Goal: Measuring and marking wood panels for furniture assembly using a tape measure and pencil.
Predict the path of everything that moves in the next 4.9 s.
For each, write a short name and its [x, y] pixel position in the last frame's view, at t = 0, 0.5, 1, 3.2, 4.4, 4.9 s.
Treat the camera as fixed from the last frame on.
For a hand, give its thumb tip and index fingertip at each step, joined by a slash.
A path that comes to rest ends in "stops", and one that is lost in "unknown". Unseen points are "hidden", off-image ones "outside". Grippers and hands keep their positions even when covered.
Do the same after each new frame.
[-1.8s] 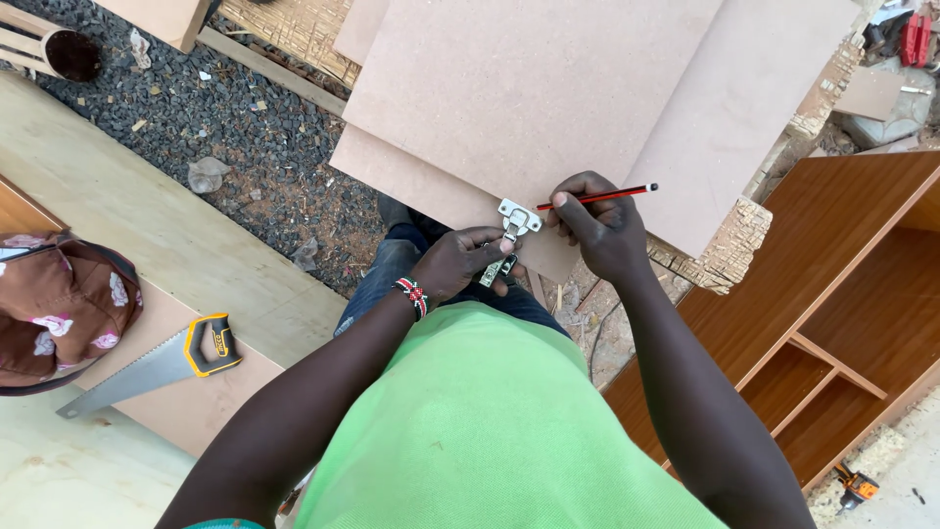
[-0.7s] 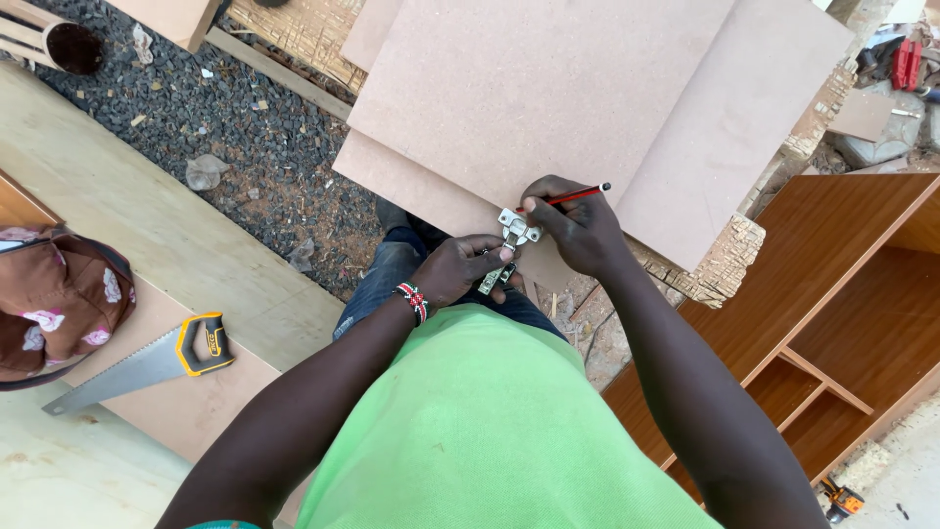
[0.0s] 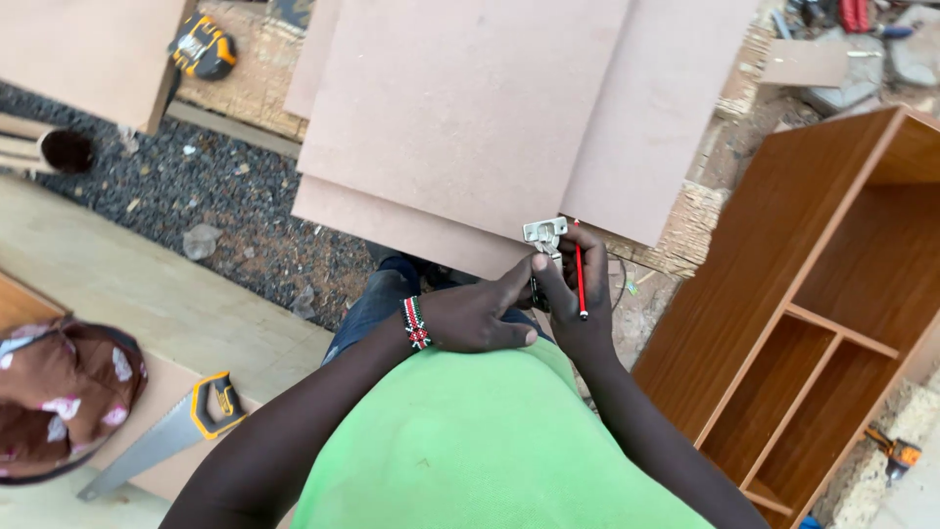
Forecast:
red and black pencil: [580, 273] [701, 237] [697, 252] outside hidden hidden
metal cabinet hinge: [548, 245] [695, 215] [697, 212] hidden hidden hidden
stack of wide MDF panels: [463, 96] [463, 96] [488, 47] outside [206, 514] [163, 489]
left hand: [549, 338]/[563, 250] [465, 286]/[472, 253] [379, 201]/[392, 183] [414, 434]/[391, 357] [268, 506]/[305, 489] [225, 481]/[274, 448]
right hand: [546, 261]/[566, 233] [678, 226]/[714, 213] [671, 242]/[716, 224] outside/[258, 520] [215, 377]/[245, 351] [168, 371]/[211, 336]

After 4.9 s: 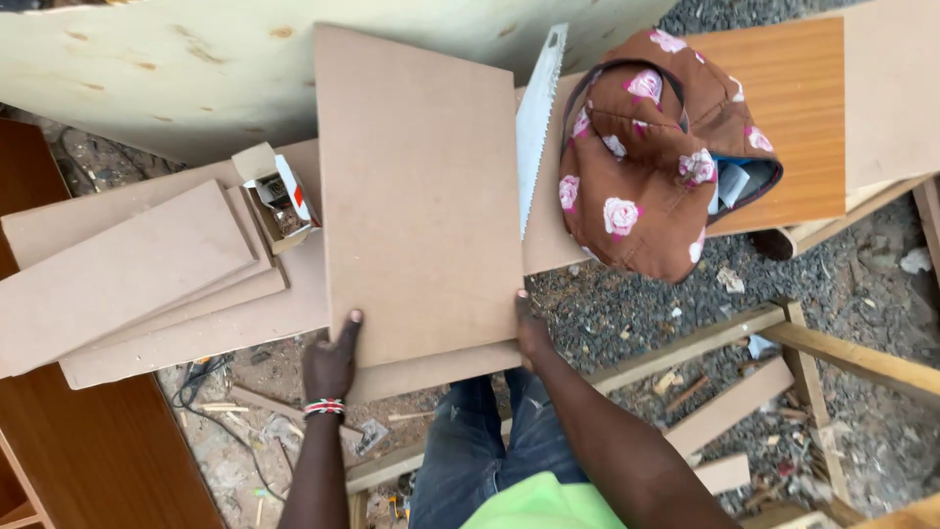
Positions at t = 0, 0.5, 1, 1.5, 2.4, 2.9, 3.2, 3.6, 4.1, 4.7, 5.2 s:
red and black pencil: hidden hidden hidden hidden hidden [246, 247] [260, 236] [261, 281] [416, 342] [593, 243] [567, 246]
stack of wide MDF panels: [421, 206] [403, 217] [440, 200] [461, 201] [460, 187] stops
stack of narrow MDF panels: [120, 279] [120, 279] [120, 279] [120, 279] [120, 279] [117, 274] [133, 270] [132, 304] [242, 363] [451, 256] [450, 252]
hand saw with yellow and black handle: [532, 154] [521, 175] [552, 170] [582, 156] stops
left hand: [364, 310]/[356, 341] [305, 321]/[294, 374] [379, 306]/[385, 334] [406, 302]/[407, 323] [240, 325]/[248, 328] [80, 334]/[49, 354] [83, 335]/[67, 341] [70, 353]/[56, 358] [164, 434]/[142, 428] [359, 306]/[343, 316] [381, 368]/[375, 358]
right hand: [515, 289]/[509, 313] [524, 275]/[524, 278] [599, 261]/[598, 268] [628, 247]/[621, 264] [413, 308]/[436, 318] [209, 261]/[255, 239] [233, 253]/[273, 230] [234, 303]/[269, 276] [389, 354]/[420, 328] [571, 251]/[592, 232] [567, 270]/[574, 245]

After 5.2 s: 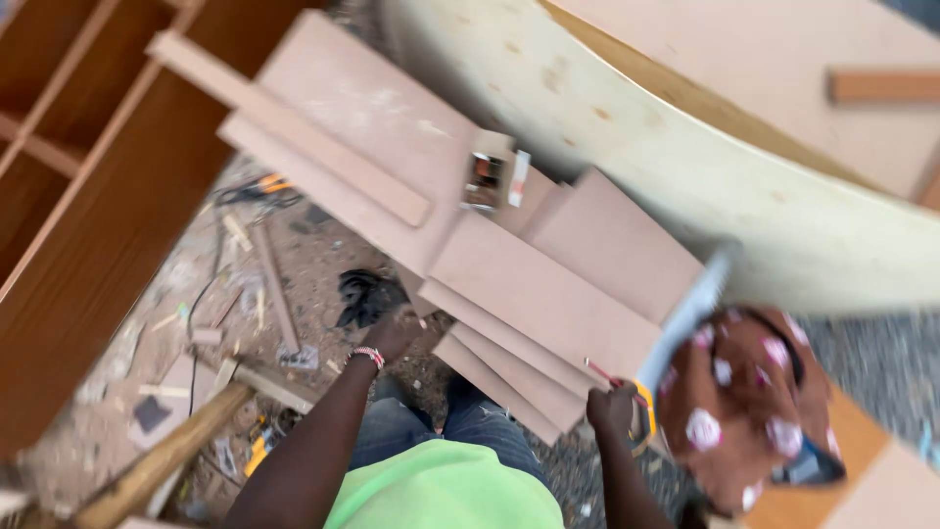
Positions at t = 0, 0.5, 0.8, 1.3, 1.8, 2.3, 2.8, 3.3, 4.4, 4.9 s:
red and black pencil: [611, 379] [387, 332] [205, 451] outside outside outside [269, 476] [485, 476] [534, 296] [521, 281]
metal cabinet hinge: hidden outside outside outside outside outside [237, 451] [471, 402] [479, 300] [481, 298]
stack of narrow MDF panels: [540, 304] [546, 277] stops
left hand: [430, 324]/[425, 313] [171, 514]/[187, 507] outside outside outside outside [254, 451]/[276, 446] [469, 419]/[468, 407] [469, 312]/[468, 301] [470, 306]/[470, 299]
right hand: [598, 393]/[614, 383] [363, 326]/[373, 350] [175, 473]/[200, 471] outside outside outside [241, 490]/[256, 482] [457, 463]/[469, 468] [520, 289]/[517, 288] [508, 276]/[503, 279]

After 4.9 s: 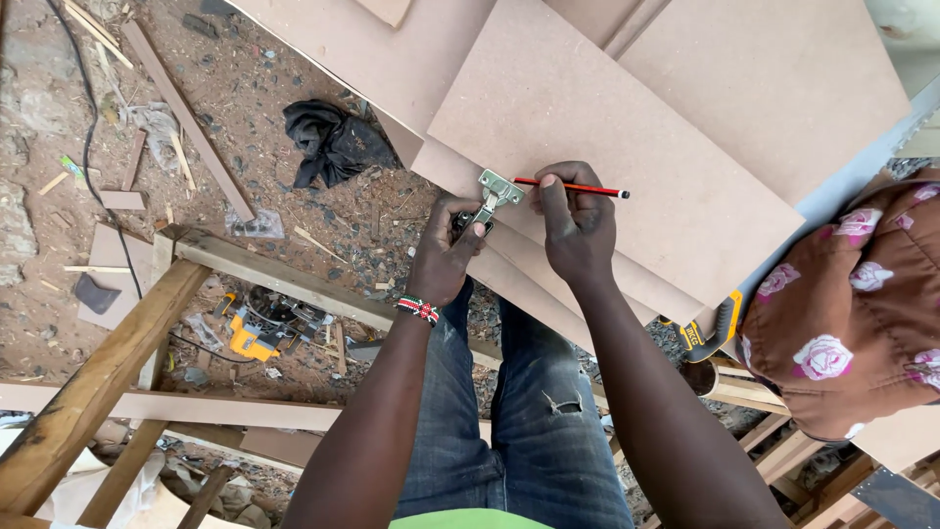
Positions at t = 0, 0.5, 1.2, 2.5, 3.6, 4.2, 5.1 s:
red and black pencil: [571, 187] [556, 183] [566, 219] [526, 216] [757, 331] [742, 308] [750, 303]
metal cabinet hinge: [492, 201] [492, 201] [465, 240] [470, 231] [655, 303] stops
left hand: [475, 220]/[474, 204] [477, 221]/[474, 204] [451, 259]/[453, 245] [454, 248]/[455, 235] [645, 324]/[635, 306] stops
right hand: [549, 176]/[538, 180] [530, 170]/[518, 179] [543, 207]/[529, 212] [497, 203]/[490, 215] [748, 312]/[733, 312] [730, 291]/[712, 293] [734, 287]/[718, 293]

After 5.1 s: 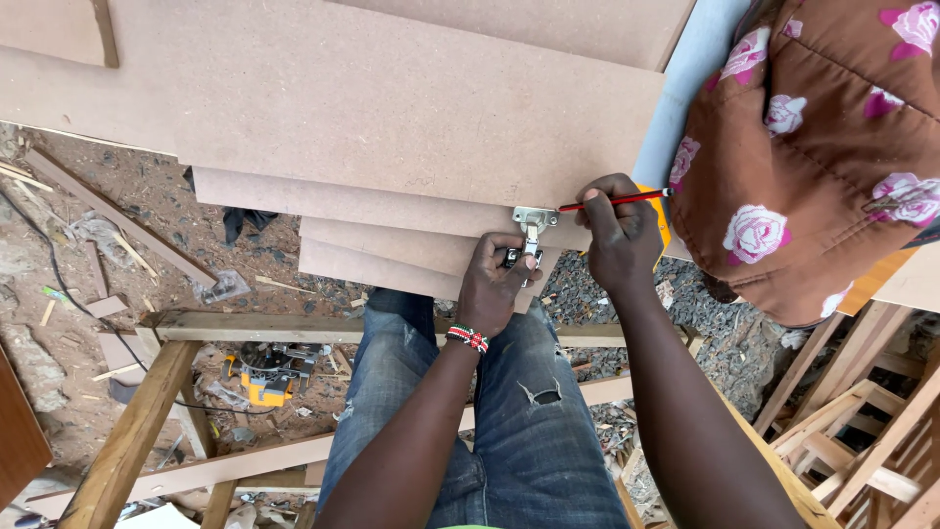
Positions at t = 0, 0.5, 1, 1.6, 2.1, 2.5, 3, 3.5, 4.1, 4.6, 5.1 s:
red and black pencil: [615, 200] [618, 225] [593, 247] [588, 242] [580, 245] [610, 268] [551, 306] [657, 127] hidden hidden hidden
metal cabinet hinge: [532, 232] [534, 254] [529, 266] [528, 265] [528, 266] [523, 275] [548, 306] [671, 121] [656, 131] [681, 157] [681, 157]
brown floral tool bag: [815, 154] [815, 154] [815, 154] [815, 154] [815, 154] [815, 154] [815, 154] [815, 154] [815, 154] [849, 156] [870, 182]
left hand: [531, 257]/[522, 243] [533, 279]/[522, 264] [522, 290]/[513, 277] [529, 289]/[518, 277] [524, 289]/[514, 278] [516, 295]/[510, 283] [542, 350]/[543, 304] [443, 299]/[442, 305] [396, 310]/[401, 310] [321, 325]/[322, 333] [401, 367]/[398, 358]
right hand: [589, 189]/[579, 202] [596, 210]/[581, 219] [572, 237]/[559, 243] [566, 231]/[556, 239] [556, 234]/[545, 241] [597, 248]/[570, 266] [513, 319]/[535, 304] [638, 138]/[659, 137] [647, 178]/[665, 126] [708, 293]/[741, 257] [761, 240]/[789, 163]

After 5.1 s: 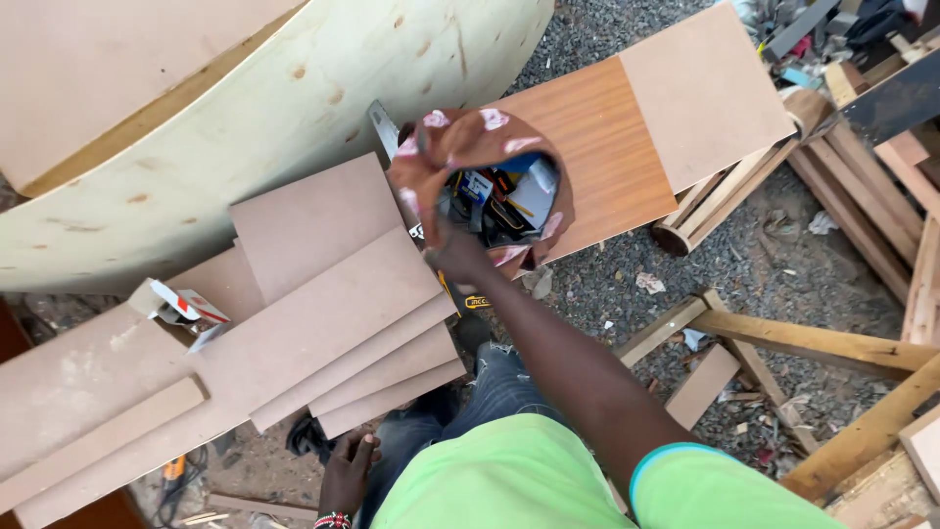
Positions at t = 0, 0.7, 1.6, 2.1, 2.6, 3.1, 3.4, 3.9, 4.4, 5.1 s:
brown floral tool bag: [482, 188] [467, 195] [472, 185] [495, 170] [455, 128] [455, 128] [455, 128] hidden hidden hidden
left hand: [369, 435]/[374, 435] [350, 409]/[357, 412] [461, 324]/[462, 318] [452, 353]/[450, 350] [439, 460]/[434, 451] outside outside outside [51, 518]/[77, 506] outside
right hand: [427, 254]/[427, 217] [417, 246]/[424, 186] [430, 237]/[429, 239] [494, 193]/[514, 180] [429, 352]/[429, 343] [322, 512]/[331, 489] outside [167, 404]/[180, 386] [87, 379]/[138, 332] [88, 381]/[123, 349]

